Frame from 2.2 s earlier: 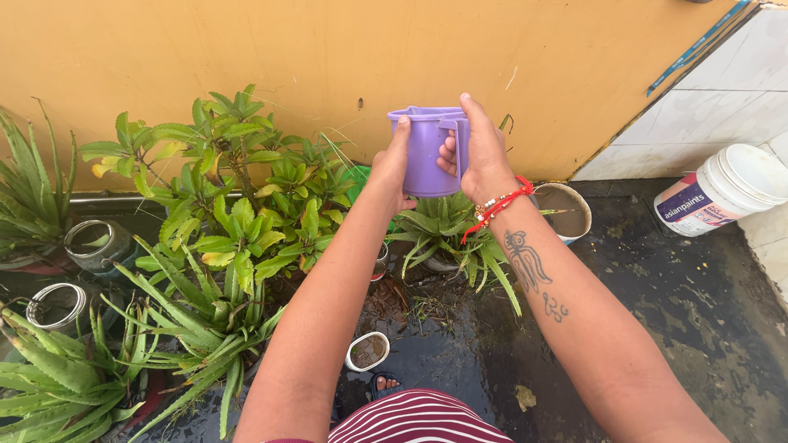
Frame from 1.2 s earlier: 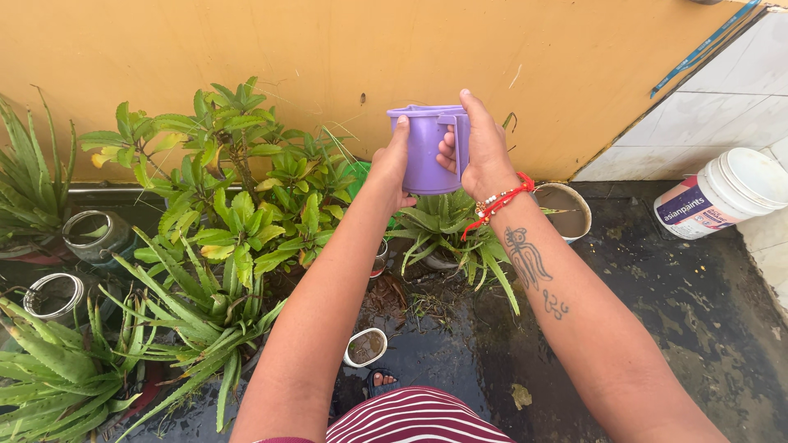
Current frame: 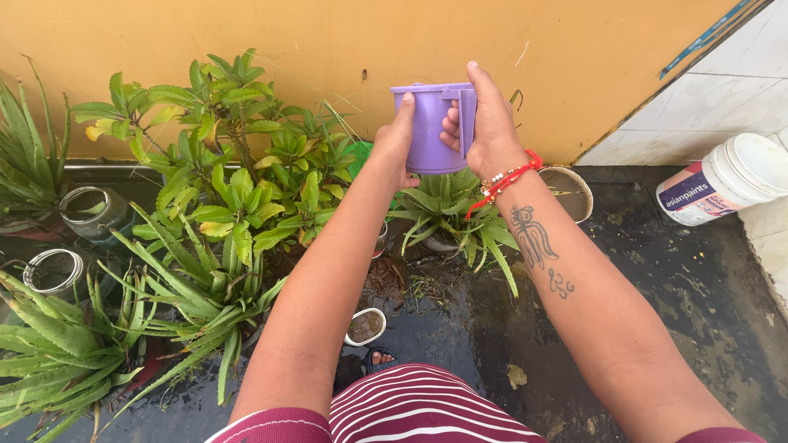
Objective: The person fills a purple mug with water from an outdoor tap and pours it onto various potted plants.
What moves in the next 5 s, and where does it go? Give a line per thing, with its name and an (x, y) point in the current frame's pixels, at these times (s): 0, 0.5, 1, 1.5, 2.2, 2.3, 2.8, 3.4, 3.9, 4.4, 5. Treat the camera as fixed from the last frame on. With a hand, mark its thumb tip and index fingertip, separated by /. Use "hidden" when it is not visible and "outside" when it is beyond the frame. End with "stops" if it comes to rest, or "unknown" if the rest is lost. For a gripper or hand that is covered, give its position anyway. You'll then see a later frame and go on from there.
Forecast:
left hand: (409, 94)/(410, 128) (408, 99)/(398, 135) stops

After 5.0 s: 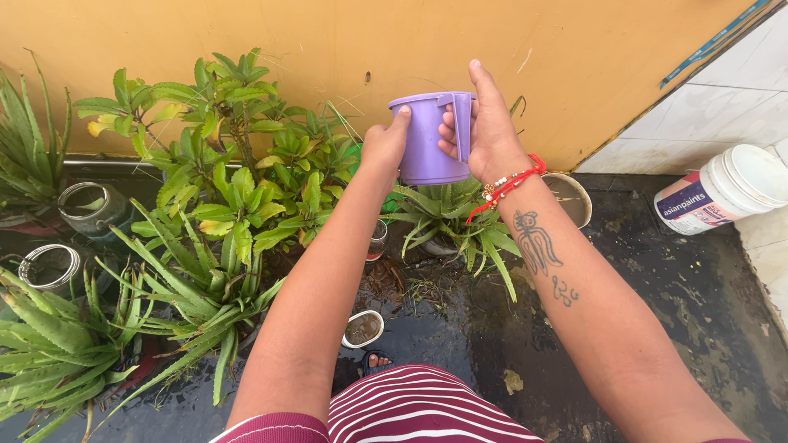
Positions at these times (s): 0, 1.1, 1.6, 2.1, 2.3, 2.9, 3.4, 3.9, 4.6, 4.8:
purple plastic mug: (432, 138) (431, 134) (431, 136) (428, 135) (426, 136) (409, 143) (382, 169) (321, 278) (379, 307) (377, 304)
left hand: (406, 106)/(404, 139) (405, 106)/(403, 137) (403, 110)/(404, 139) (400, 110)/(401, 139) (398, 112)/(399, 140) (380, 116)/(380, 144) (337, 133)/(348, 158) (252, 272)/(277, 265) (320, 300)/(350, 292) (324, 289)/(352, 287)
right hand: (480, 61)/(453, 106) (480, 55)/(451, 99) (478, 57)/(450, 100) (472, 54)/(445, 99) (471, 55)/(442, 98) (445, 66)/(416, 109) (405, 123)/(396, 149) (342, 239)/(339, 265) (383, 283)/(384, 294) (375, 280)/(375, 290)

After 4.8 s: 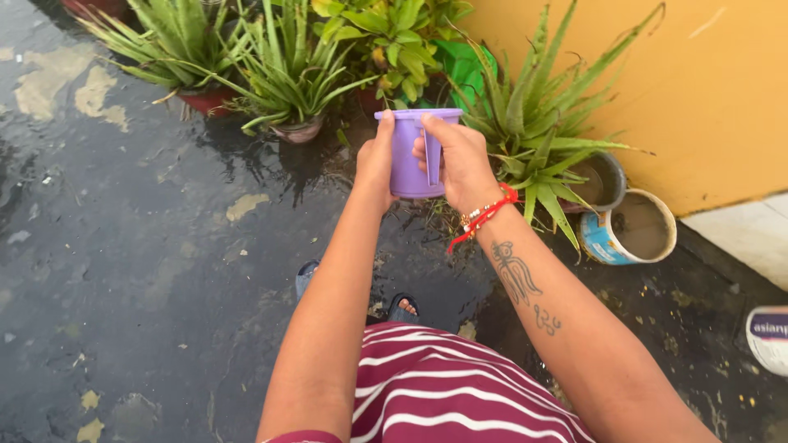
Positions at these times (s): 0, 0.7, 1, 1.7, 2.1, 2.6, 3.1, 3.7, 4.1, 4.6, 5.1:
purple plastic mug: (417, 153) (410, 138) (411, 141) (410, 147) stops
left hand: (386, 113)/(407, 138) (389, 104)/(395, 135) (387, 104)/(395, 134) (387, 110)/(392, 138) (387, 112)/(393, 141) (384, 114)/(391, 141) (384, 117)/(391, 144) (385, 116)/(392, 142) (384, 116)/(389, 141) (381, 114)/(390, 139) (379, 117)/(384, 141)
right hand: (429, 117)/(423, 131) (425, 93)/(422, 112) (424, 95)/(422, 113) (422, 106)/(419, 124) (422, 108)/(419, 124) (420, 109)/(419, 127) (421, 109)/(417, 126) (422, 106)/(419, 124) (422, 104)/(418, 121) stops

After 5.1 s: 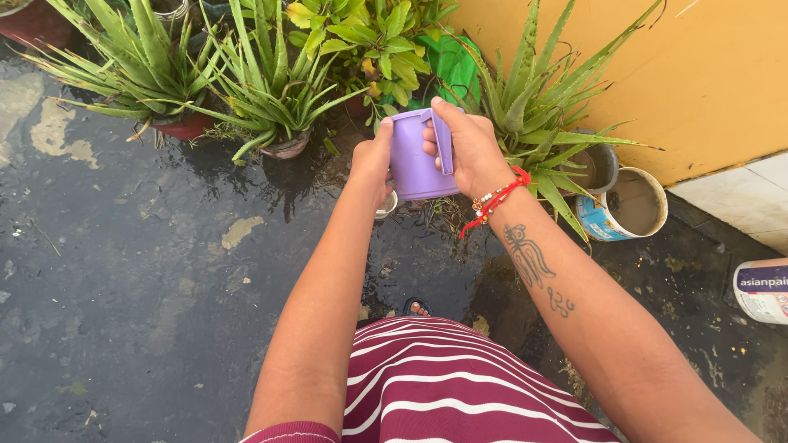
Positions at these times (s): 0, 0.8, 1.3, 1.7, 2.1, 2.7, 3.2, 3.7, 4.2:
purple plastic mug: (422, 154) (423, 157) (424, 157) (426, 158) (426, 162) (426, 165) (427, 168) (490, 188) (700, 318)
left hand: (387, 121)/(390, 144) (387, 125)/(391, 150) (388, 126)/(392, 153) (387, 127)/(392, 155) (387, 134)/(395, 161) (385, 138)/(391, 166) (384, 139)/(392, 166) (476, 165)/(486, 194) (710, 309)/(675, 317)
right hand: (438, 101)/(432, 122) (440, 102)/(432, 125) (441, 100)/(433, 123) (442, 100)/(433, 123) (442, 100)/(435, 124) (438, 98)/(430, 123) (439, 97)/(427, 124) (521, 172)/(504, 187) (724, 322)/(687, 308)

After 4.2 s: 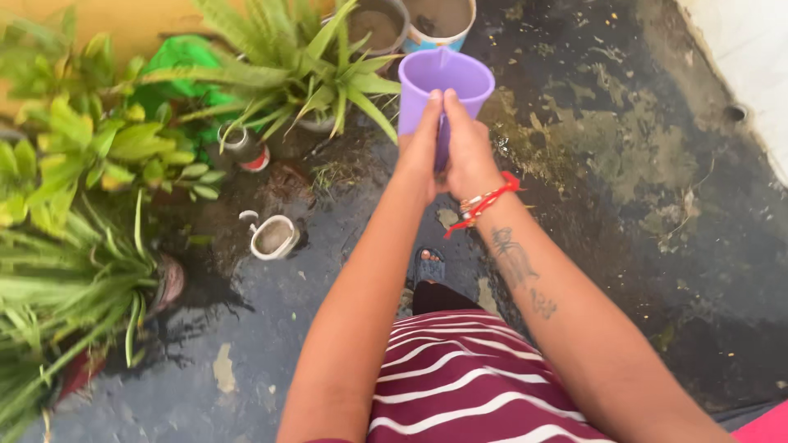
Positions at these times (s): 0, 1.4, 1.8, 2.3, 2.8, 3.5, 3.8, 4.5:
purple plastic mug: (443, 103) outside outside outside outside outside outside outside
left hand: (431, 96)/(439, 115) outside/(541, 1) outside outside outside outside outside outside
right hand: (454, 93)/(434, 104) outside outside outside outside outside outside outside

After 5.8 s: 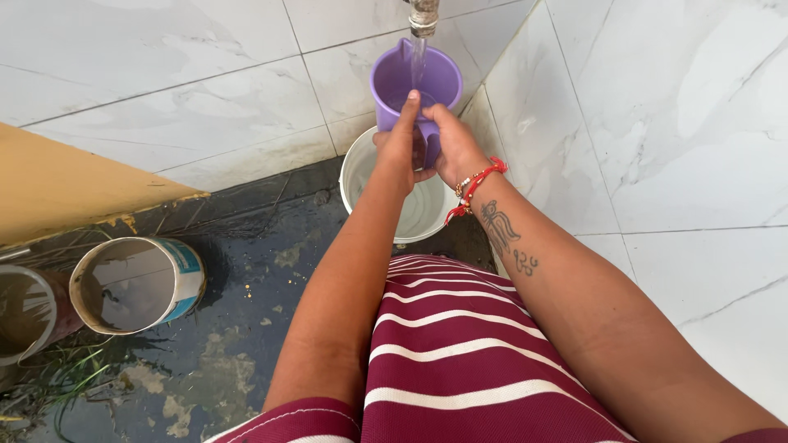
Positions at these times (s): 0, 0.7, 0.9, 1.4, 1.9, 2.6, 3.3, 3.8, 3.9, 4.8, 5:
purple plastic mug: (416, 94) (410, 92) (405, 91) (396, 108) (397, 109) (396, 108) (392, 112) (390, 115) (390, 115) (397, 113) (397, 114)
left hand: (414, 96)/(404, 130) (377, 97)/(381, 115) (376, 97)/(370, 117) (382, 107)/(366, 133) (360, 107)/(364, 132) (372, 105)/(361, 132) (361, 110)/(358, 138) (364, 117)/(361, 137) stops
right hand: (429, 109)/(417, 118) (421, 110)/(409, 130) (418, 108)/(408, 135) (405, 124)/(398, 145) (406, 127)/(399, 146) (404, 127)/(397, 147) (402, 131)/(391, 157) stops

